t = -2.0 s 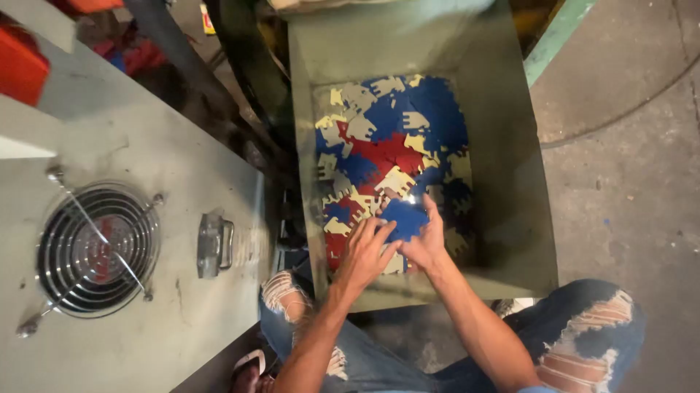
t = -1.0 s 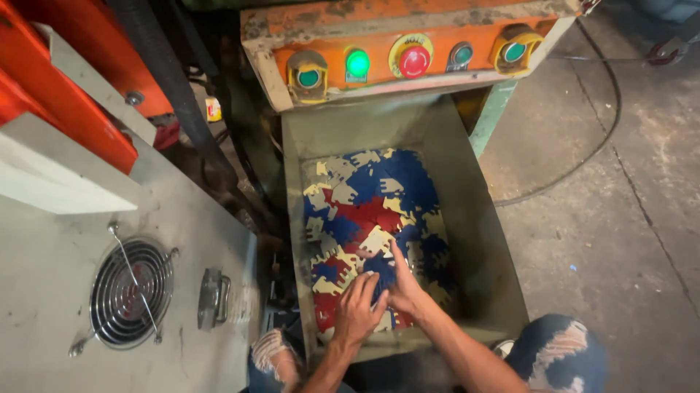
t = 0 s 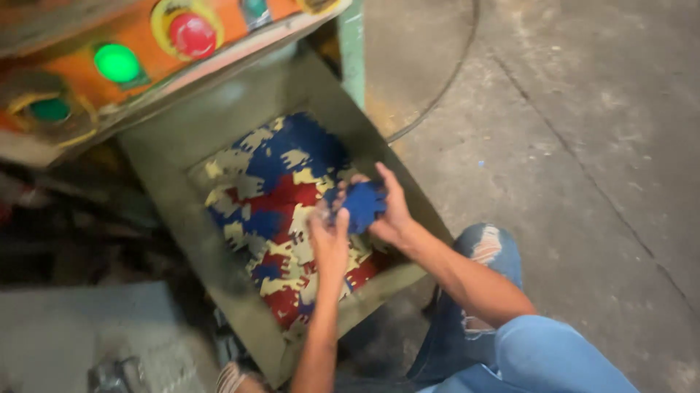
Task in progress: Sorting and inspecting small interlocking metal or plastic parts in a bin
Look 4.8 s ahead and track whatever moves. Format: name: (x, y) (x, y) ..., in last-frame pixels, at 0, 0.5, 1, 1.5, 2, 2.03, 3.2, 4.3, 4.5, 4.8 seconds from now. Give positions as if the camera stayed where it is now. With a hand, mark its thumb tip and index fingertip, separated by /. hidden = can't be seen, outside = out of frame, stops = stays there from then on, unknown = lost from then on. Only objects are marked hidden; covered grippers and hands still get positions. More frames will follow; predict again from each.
stack of blue notched plates: (363, 205) (319, 217) (289, 228) (303, 220) (315, 233) (316, 233) (330, 239) (317, 245) (317, 240) (322, 242)
left hand: (348, 210)/(326, 205) (315, 229)/(312, 224) (274, 245)/(263, 241) (295, 243)/(285, 234) (314, 249)/(305, 243) (315, 251)/(305, 245) (217, 125)/(200, 83) (330, 248)/(310, 246) (335, 255)/(321, 253) (314, 259)/(304, 258)
right hand: (383, 157)/(352, 178) (325, 186)/(293, 189) (317, 225)/(301, 209) (325, 214)/(320, 194) (314, 219)/(294, 207) (309, 213)/(296, 206) (331, 216)/(310, 222) (316, 214)/(294, 225) (314, 212)/(294, 221) (322, 202)/(310, 224)

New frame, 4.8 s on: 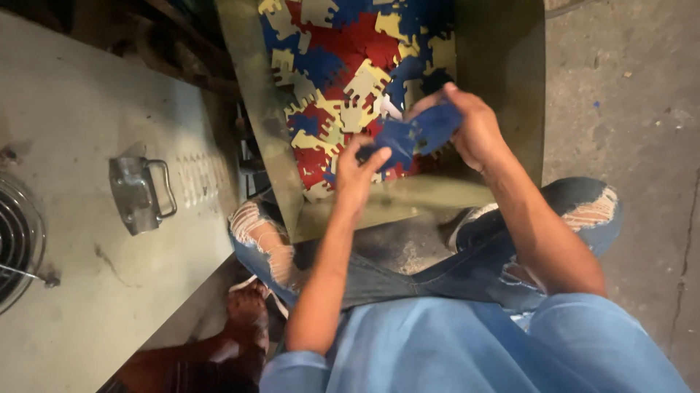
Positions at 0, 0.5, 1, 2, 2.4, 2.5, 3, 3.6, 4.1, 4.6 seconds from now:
stack of blue notched plates: (419, 133) (407, 131) (389, 163) (530, 173) (574, 171) (575, 170) (573, 175) (561, 253) (568, 215) (578, 159)
left hand: (397, 148)/(383, 141) (390, 123)/(378, 127) (377, 149)/(385, 136) (378, 38)/(352, 14) (363, 33)/(346, 29) (355, 39)/(343, 36) (311, 26)/(311, 23) (340, 38)/(313, 19) (313, 30)/(311, 1) (348, 6)/outside
right hand: (452, 84)/(419, 106) (434, 93)/(402, 98) (379, 182)/(387, 139) (520, 179)/(499, 145) (598, 162)/(550, 165) (601, 159)/(556, 163) (589, 170)/(555, 166) (607, 209)/(595, 230) (622, 201)/(599, 207) (590, 135)/(545, 129)

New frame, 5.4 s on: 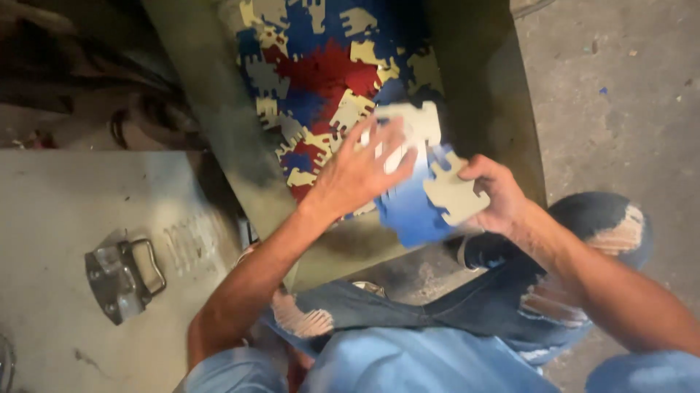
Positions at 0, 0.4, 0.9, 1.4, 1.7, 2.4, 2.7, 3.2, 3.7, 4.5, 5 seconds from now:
stack of blue notched plates: (451, 186) (440, 185) (440, 178) (452, 149) (428, 157) (460, 155) (430, 173) (413, 177) (402, 188) (402, 192) (396, 192)
handful of blue notched plates: (410, 205) (400, 189) (400, 168) (373, 170) (405, 173) (395, 181) (392, 189) hidden hidden hidden hidden
left hand: (399, 150)/(410, 151) (353, 154)/(383, 142) (371, 164)/(372, 148) (381, 172)/(357, 163) (418, 190)/(400, 170) (390, 194)/(379, 174) (374, 192)/(362, 166) (439, 242)/(432, 214) (406, 245)/(406, 247) (414, 235)/(400, 205) (406, 238)/(412, 234)
right hand: (465, 170)/(443, 168) (424, 179)/(420, 167) (422, 176)/(425, 163) (437, 150)/(443, 121) (412, 156)/(425, 128) (480, 120)/(448, 116) (444, 142)/(415, 142) (446, 130)/(395, 150) (418, 145)/(387, 156) (422, 147)/(386, 151) (409, 155)/(381, 156)

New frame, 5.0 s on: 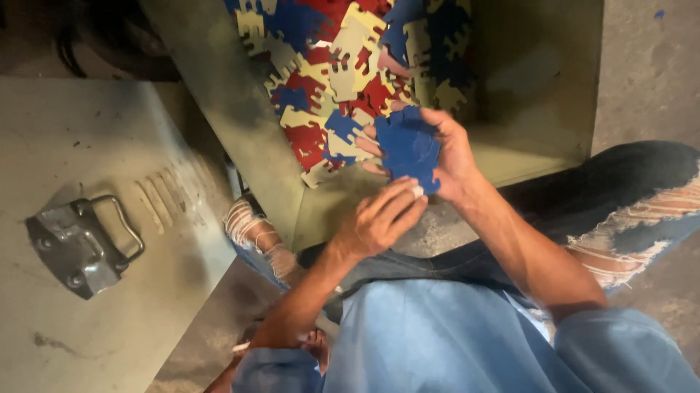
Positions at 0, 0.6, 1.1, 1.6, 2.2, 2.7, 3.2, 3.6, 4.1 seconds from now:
stack of blue notched plates: (408, 147) (413, 147) (410, 142) (403, 144) (494, 134) (568, 134) (568, 151) (569, 145) (573, 140)
left hand: (418, 202)/(425, 197) (430, 181)/(405, 86) (429, 180)/(410, 88) (423, 175)/(415, 118) (451, 147)/(458, 78) outside outside outside outside
right hand: (428, 102)/(391, 102) (424, 110)/(400, 117) (430, 111)/(399, 121) (402, 140)/(398, 115) (465, 136)/(469, 83) (556, 170)/(552, 109) (572, 157)/(552, 126) (574, 151)/(548, 123) (571, 151)/(553, 115)

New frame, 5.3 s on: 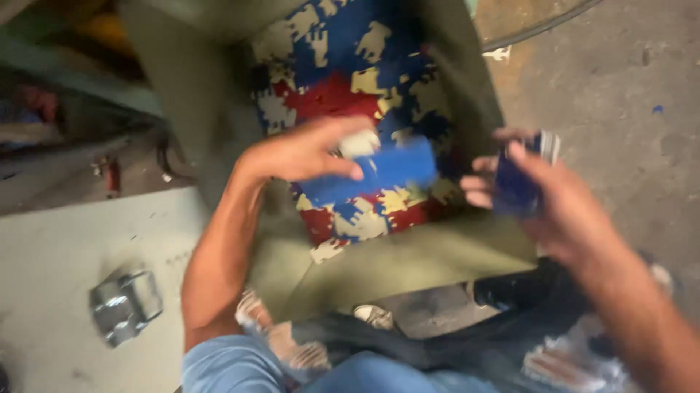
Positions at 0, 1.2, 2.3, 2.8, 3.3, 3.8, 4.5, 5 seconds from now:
stack of blue notched plates: (522, 177) (362, 221) (358, 237) (347, 237) (348, 248) (351, 282) (348, 243) (350, 235)
handful of blue and cream notched plates: (370, 169) (318, 210) (305, 225) (304, 230) (307, 231) (316, 261) (301, 251) (290, 243)
left hand: (358, 176)/(370, 147) (308, 201)/(301, 182) (260, 208)/(278, 196) (260, 216)/(279, 209) (286, 217)/(294, 212) (306, 246)/(321, 227) (317, 261)/(317, 260) (268, 213)/(267, 215)
right hand: (519, 150)/(499, 135) (337, 214)/(350, 197) (334, 219)/(355, 201) (332, 222)/(354, 206) (323, 245)/(345, 222) (358, 226)/(331, 245) (343, 222)/(336, 214) (342, 214)/(345, 199)

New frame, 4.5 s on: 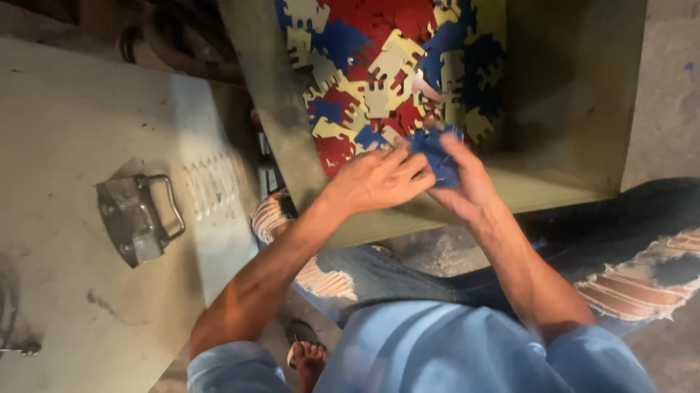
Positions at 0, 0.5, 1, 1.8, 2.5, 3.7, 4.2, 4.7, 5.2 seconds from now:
stack of blue notched plates: (440, 156) (462, 140) (448, 145) (448, 184) (559, 202) (657, 75) (570, 113) (565, 120) (561, 119)
handful of blue and cream notched plates: (384, 162) (374, 152) hidden hidden hidden hidden hidden hidden hidden
left hand: (426, 166)/(420, 168) (355, 110)/(347, 115) (444, 168)/(438, 153) (471, 220)/(472, 162) (545, 226)/(580, 162) (480, 0)/outside outside outside outside
right hand: (447, 129)/(423, 126) (475, 109)/(452, 102) (452, 128)/(445, 125) (449, 201)/(440, 171) (573, 245)/(538, 224) (630, 91)/(672, 56) (556, 124)/(575, 99) (553, 131)/(565, 109) (549, 129)/(561, 109)

